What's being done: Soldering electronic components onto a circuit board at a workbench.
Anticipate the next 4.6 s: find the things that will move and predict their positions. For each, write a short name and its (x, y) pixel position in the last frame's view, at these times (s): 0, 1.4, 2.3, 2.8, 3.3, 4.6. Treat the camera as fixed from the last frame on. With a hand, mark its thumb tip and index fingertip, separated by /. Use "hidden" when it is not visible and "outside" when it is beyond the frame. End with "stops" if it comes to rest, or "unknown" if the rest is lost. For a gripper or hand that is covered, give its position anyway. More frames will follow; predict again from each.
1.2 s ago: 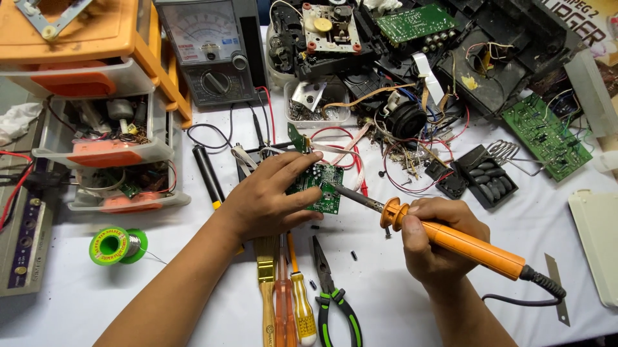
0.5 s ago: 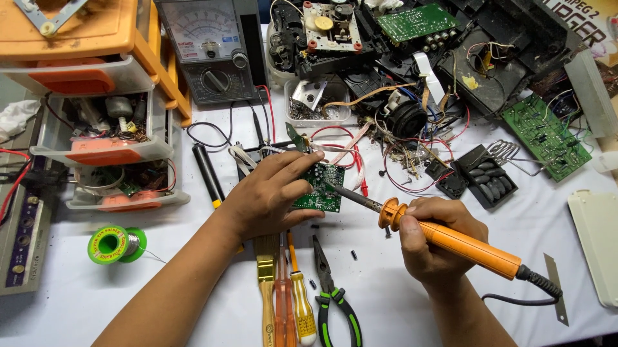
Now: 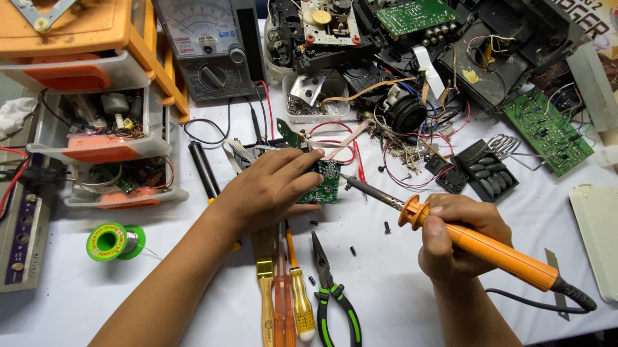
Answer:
orange soldering iron: (457, 236) (476, 223) (422, 245) (430, 243) (429, 235) (474, 192)
small green circuit board: (315, 180) (293, 182) (292, 185) (296, 184) (297, 189) (277, 147)
left hand: (321, 206)/(314, 180) (299, 206)/(287, 169) (303, 208)/(285, 176) (309, 211)/(289, 170) (307, 207)/(299, 170) (298, 165)/(263, 100)
right hand: (435, 217)/(442, 213) (461, 207)/(470, 207) (408, 232)/(413, 226) (418, 229)/(426, 223) (412, 219)/(418, 218) (474, 197)/(485, 183)

